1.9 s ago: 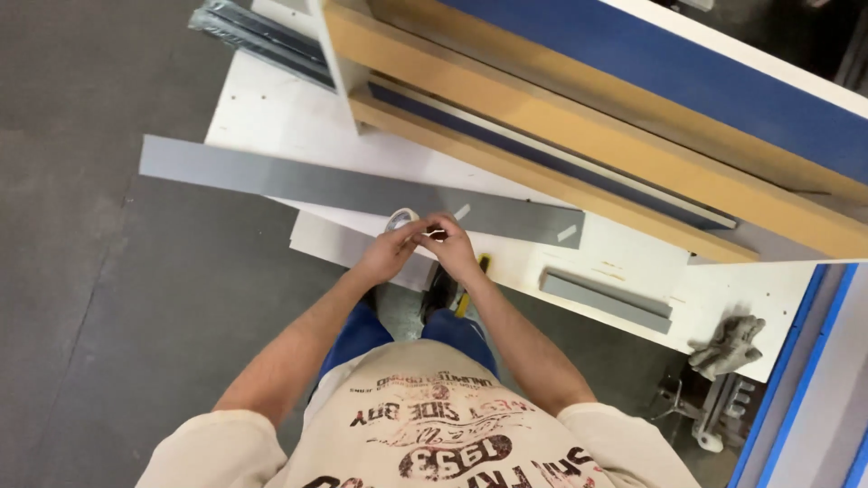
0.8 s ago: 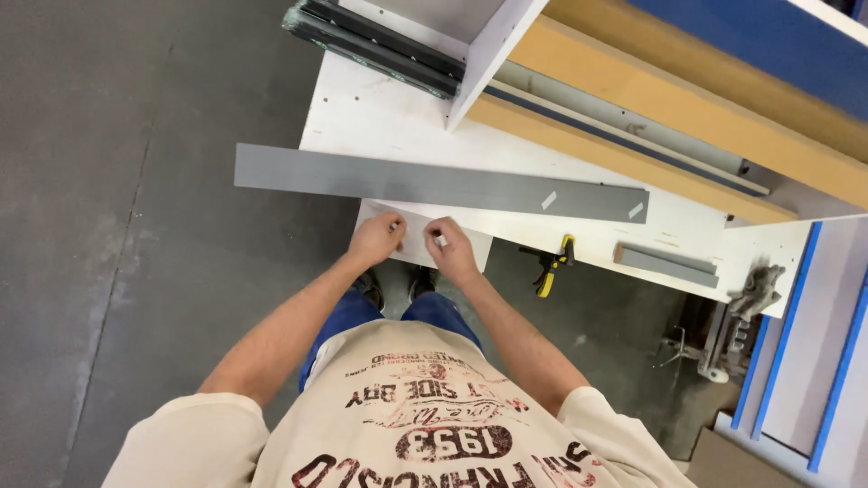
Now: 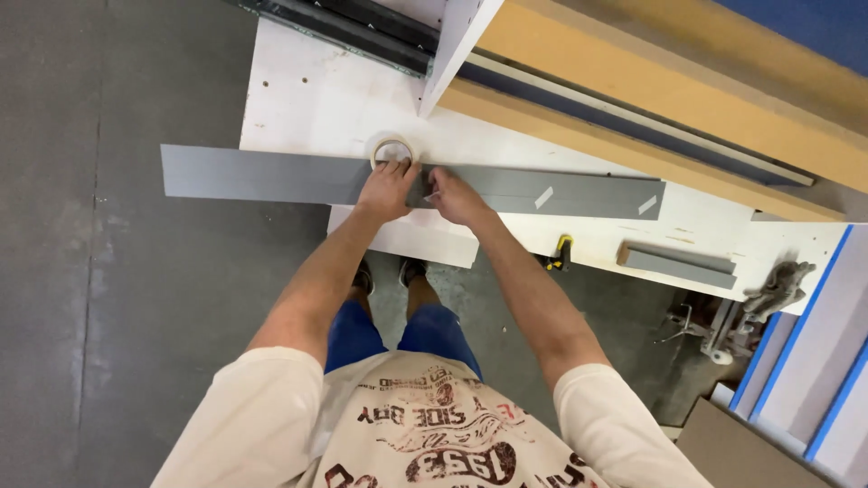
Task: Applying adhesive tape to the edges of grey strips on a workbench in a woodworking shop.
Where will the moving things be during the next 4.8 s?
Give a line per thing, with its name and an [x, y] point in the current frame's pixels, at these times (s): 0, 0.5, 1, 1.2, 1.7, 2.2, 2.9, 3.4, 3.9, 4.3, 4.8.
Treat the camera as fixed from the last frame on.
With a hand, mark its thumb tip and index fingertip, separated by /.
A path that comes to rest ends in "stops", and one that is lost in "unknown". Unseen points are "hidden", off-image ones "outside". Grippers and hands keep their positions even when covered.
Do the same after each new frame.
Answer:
roll of masking tape: [393, 155] [396, 158] [392, 156] [392, 154] [389, 155] [387, 207] [284, 235] [243, 245] [264, 221] [285, 204] [300, 154]
short piece of masking tape: hidden hidden hidden hidden hidden hidden hidden hidden [304, 240] [325, 212] [342, 199]
left hand: [408, 207]/[417, 163] [411, 209]/[421, 165] [408, 211]/[420, 164] [408, 208]/[420, 163] [406, 210]/[416, 162] [404, 230]/[420, 199] [284, 245]/[287, 239] [247, 240]/[255, 244] [280, 244]/[279, 211] [295, 220]/[295, 196] [316, 213]/[329, 158]
right hand: [432, 197]/[431, 180] [428, 201]/[449, 172] [443, 176]/[456, 172] [425, 194]/[456, 166] [445, 172]/[450, 164] [402, 213]/[407, 195] [293, 242]/[292, 212] [258, 255]/[255, 252] [289, 244]/[292, 234] [317, 215]/[329, 206] [340, 194]/[342, 190]

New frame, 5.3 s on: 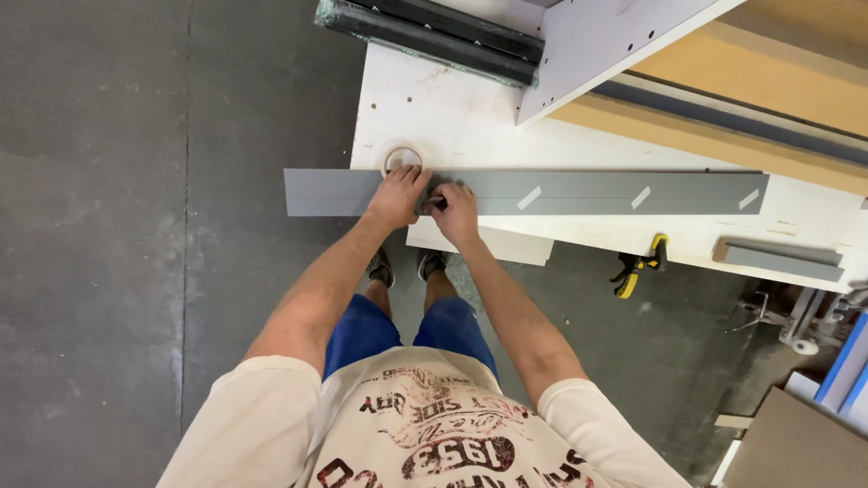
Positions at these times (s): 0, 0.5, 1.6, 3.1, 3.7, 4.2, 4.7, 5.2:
roll of masking tape: [403, 164] [400, 164] [424, 210] [282, 161] [297, 164] [292, 161] stops
short piece of masking tape: hidden hidden hidden [308, 218] [305, 207] [303, 199] stops
left hand: [415, 215]/[429, 171] [413, 216]/[427, 171] [420, 227]/[429, 196] [311, 225]/[308, 165] [319, 218]/[323, 168] stops
right hand: [429, 207]/[436, 192] [441, 186]/[453, 171] [414, 223]/[421, 182] [348, 213]/[338, 192] [328, 201]/[329, 180] [337, 182]/[336, 160] [328, 195]/[335, 163] [332, 191]/[337, 159]

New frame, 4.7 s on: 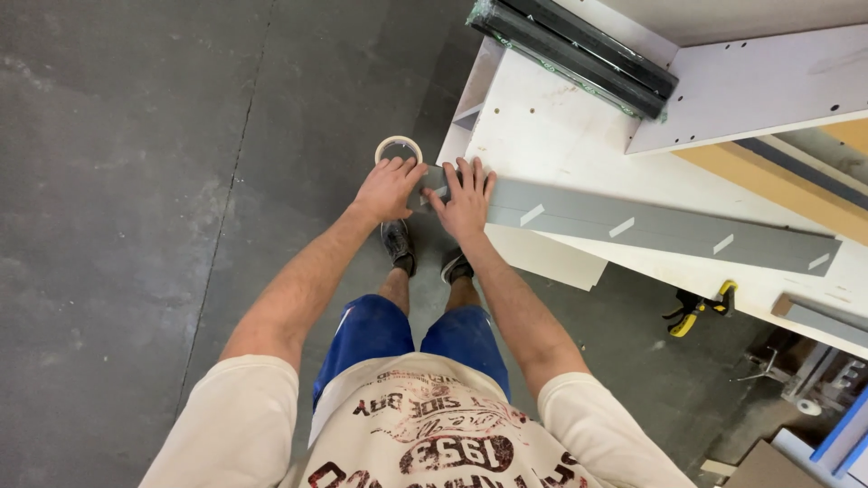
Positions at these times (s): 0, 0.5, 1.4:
roll of masking tape: [397, 156] [397, 154] [544, 344]
short piece of masking tape: [435, 194] [430, 196] [467, 234]
left hand: [407, 214]/[424, 167] [406, 212]/[423, 165] [536, 355]/[564, 338]
right hand: [428, 193]/[444, 163] [434, 190]/[446, 159] [543, 356]/[553, 330]

